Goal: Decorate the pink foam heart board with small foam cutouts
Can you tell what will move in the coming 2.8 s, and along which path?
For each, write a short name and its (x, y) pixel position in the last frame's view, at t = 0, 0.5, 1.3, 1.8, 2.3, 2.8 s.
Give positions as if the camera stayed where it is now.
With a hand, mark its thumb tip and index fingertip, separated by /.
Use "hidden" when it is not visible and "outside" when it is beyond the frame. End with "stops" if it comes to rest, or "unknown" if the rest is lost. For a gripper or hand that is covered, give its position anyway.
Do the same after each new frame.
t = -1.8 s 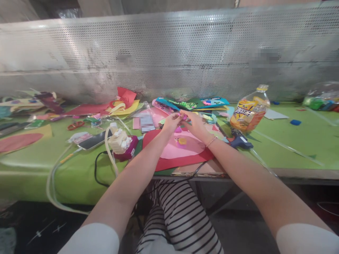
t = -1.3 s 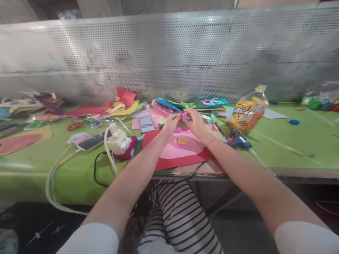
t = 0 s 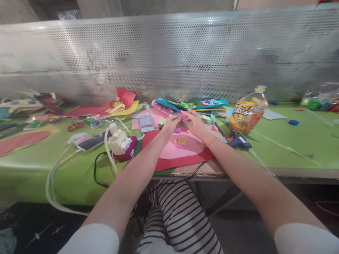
small purple disc: (184, 117) (184, 119) (183, 121) (183, 120) (180, 139) (180, 140)
left hand: (184, 115)/(183, 119) (186, 119)/(184, 123) (186, 120)/(185, 123) (178, 111)/(182, 121) (163, 108)/(176, 118) (169, 109)/(178, 119)
right hand: (183, 119)/(180, 112) (181, 122)/(179, 118) (182, 123)/(178, 120) (182, 123)/(179, 118) (182, 141)/(178, 138) (181, 142)/(177, 139)

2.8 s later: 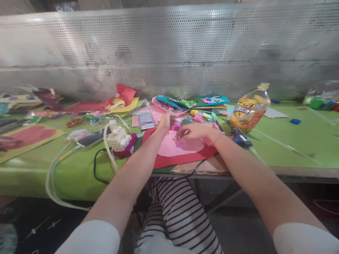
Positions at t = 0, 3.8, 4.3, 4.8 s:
left hand: (169, 106)/(178, 117) (171, 124)/(174, 123) (170, 120)/(173, 118) (174, 120)/(179, 116)

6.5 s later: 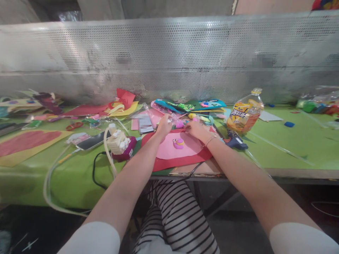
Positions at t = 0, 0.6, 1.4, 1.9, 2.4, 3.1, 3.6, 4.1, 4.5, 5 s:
small clear plastic bag: (173, 121) (176, 122) (177, 122) (177, 122) (177, 124) (177, 124) (177, 124) (178, 124) (177, 124) (180, 124)
left hand: (170, 123)/(173, 119) (174, 126)/(178, 122) (176, 126)/(178, 121) (178, 124)/(178, 120) (174, 116)/(175, 121) (174, 118)/(174, 122) (175, 118)/(174, 122) (176, 118)/(175, 124) (174, 118)/(173, 123) (178, 119)/(177, 124)
right hand: (188, 130)/(184, 130) (185, 121)/(180, 119) (185, 125)/(180, 124) (186, 125)/(180, 125) (184, 126)/(177, 124) (181, 128)/(174, 127) (182, 127)/(178, 128) (182, 131)/(178, 131) (183, 130)/(178, 129) (181, 129)/(180, 130)

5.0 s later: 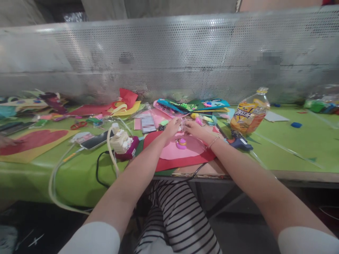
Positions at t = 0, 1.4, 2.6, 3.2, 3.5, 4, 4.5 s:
left hand: (181, 120)/(179, 125) (180, 120)/(179, 123) (181, 120)/(180, 123) (179, 120)/(177, 123) (175, 122)/(172, 122) (170, 125)/(169, 124) (170, 127)/(172, 122)
right hand: (183, 129)/(183, 131) (182, 128)/(183, 130) (184, 128)/(181, 129) (190, 116)/(190, 120) (187, 119)/(188, 119) (190, 120)/(193, 123) (184, 121)/(189, 122)

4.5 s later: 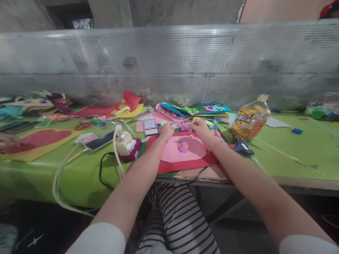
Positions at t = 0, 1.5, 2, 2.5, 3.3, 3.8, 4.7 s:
left hand: (172, 129)/(174, 125) (188, 127)/(185, 129) (181, 128)/(182, 129) (176, 135)/(177, 136) (176, 130)/(173, 131) (176, 129)/(173, 131) unknown
right hand: (187, 124)/(191, 125) (186, 125)/(184, 125) (188, 125)/(185, 125) (187, 128)/(183, 128) (186, 131)/(184, 133) (186, 132)/(181, 133) (185, 135)/(180, 136)

